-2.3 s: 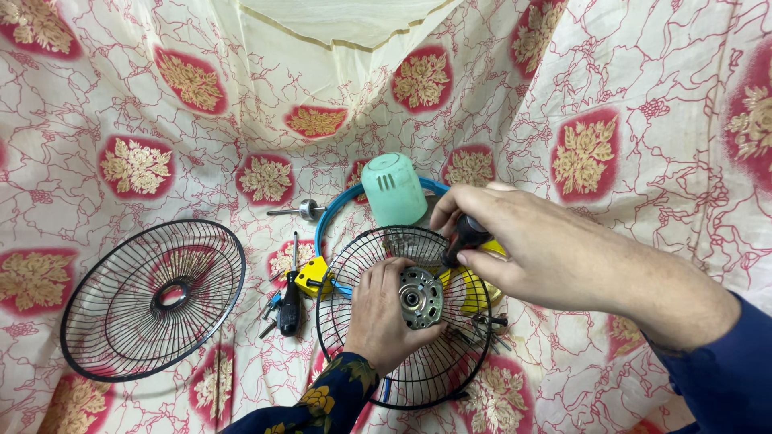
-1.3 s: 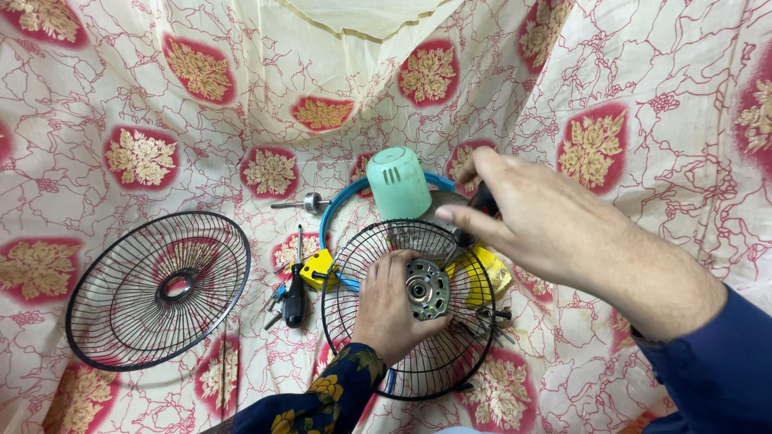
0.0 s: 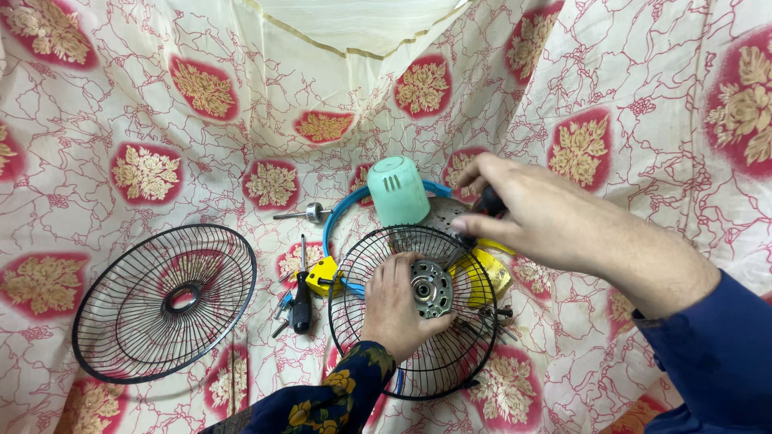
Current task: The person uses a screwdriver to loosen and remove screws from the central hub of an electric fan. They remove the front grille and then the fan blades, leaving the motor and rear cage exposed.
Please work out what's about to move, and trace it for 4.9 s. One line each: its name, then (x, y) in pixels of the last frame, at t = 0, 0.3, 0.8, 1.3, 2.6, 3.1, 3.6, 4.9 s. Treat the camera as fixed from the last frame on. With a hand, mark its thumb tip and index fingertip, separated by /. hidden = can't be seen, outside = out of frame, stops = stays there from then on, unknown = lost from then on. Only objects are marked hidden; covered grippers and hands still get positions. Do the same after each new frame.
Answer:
right hand: (460, 226)/(481, 196) (468, 234)/(457, 200) (469, 231)/(467, 204) (466, 227)/(475, 204) (480, 238)/(470, 199) (473, 255)/(453, 217) (481, 245)/(459, 204) (471, 212)/(484, 185)

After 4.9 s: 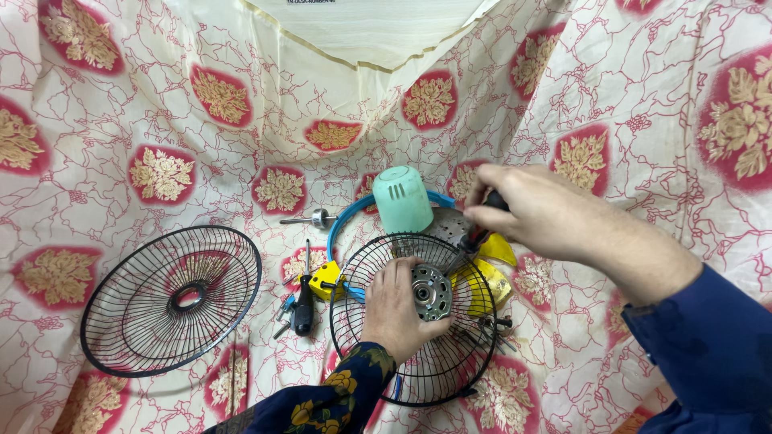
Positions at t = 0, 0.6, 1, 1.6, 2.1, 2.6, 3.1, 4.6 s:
left hand: (444, 321)/(415, 260) (444, 320)/(413, 259) (461, 305)/(408, 259) (456, 313)/(442, 282) (460, 315)/(439, 270) stops
right hand: (467, 220)/(480, 195) (474, 232)/(465, 202) (485, 245)/(461, 210) (496, 244)/(475, 212) (478, 240)/(466, 199) (477, 243)/(446, 194) (471, 238)/(444, 196) (455, 249)/(435, 207)

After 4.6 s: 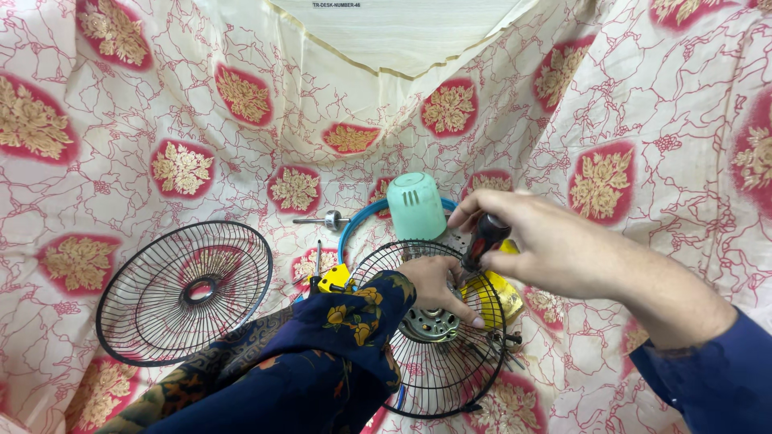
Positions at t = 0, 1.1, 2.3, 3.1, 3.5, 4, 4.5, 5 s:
left hand: (474, 327)/(454, 286) (479, 321)/(451, 285) (482, 314)/(455, 282) stops
right hand: (472, 263)/(453, 219) (464, 245)/(477, 192) (460, 221)/(478, 211) (472, 244)/(463, 208) (480, 216)/(480, 210) (476, 224)/(458, 205) (469, 247)/(452, 209) (479, 228)/(469, 202)

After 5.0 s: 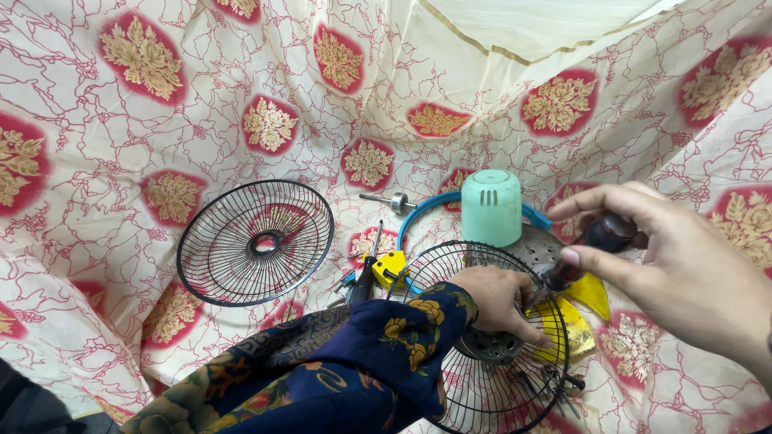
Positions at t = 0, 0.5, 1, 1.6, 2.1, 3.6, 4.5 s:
red and black screwdriver: (571, 265) (573, 263) (572, 263) (590, 275) (661, 260) (552, 284) (544, 276)
black wire fan cage with metal motor hub: (479, 336) (479, 337) (479, 339) (479, 339) (479, 341) (466, 326) (467, 329)
left hand: (543, 350)/(516, 308) (543, 346)/(517, 304) (545, 343)/(518, 304) (544, 344)/(514, 306) (545, 346)/(513, 309) (496, 355)/(486, 269) (499, 359)/(489, 272)
right hand: (566, 256)/(560, 222) (575, 237)/(567, 216) (560, 232)/(570, 197) (592, 248)/(622, 212) (699, 291)/(674, 294) (527, 298)/(530, 304) (555, 295)/(551, 273)

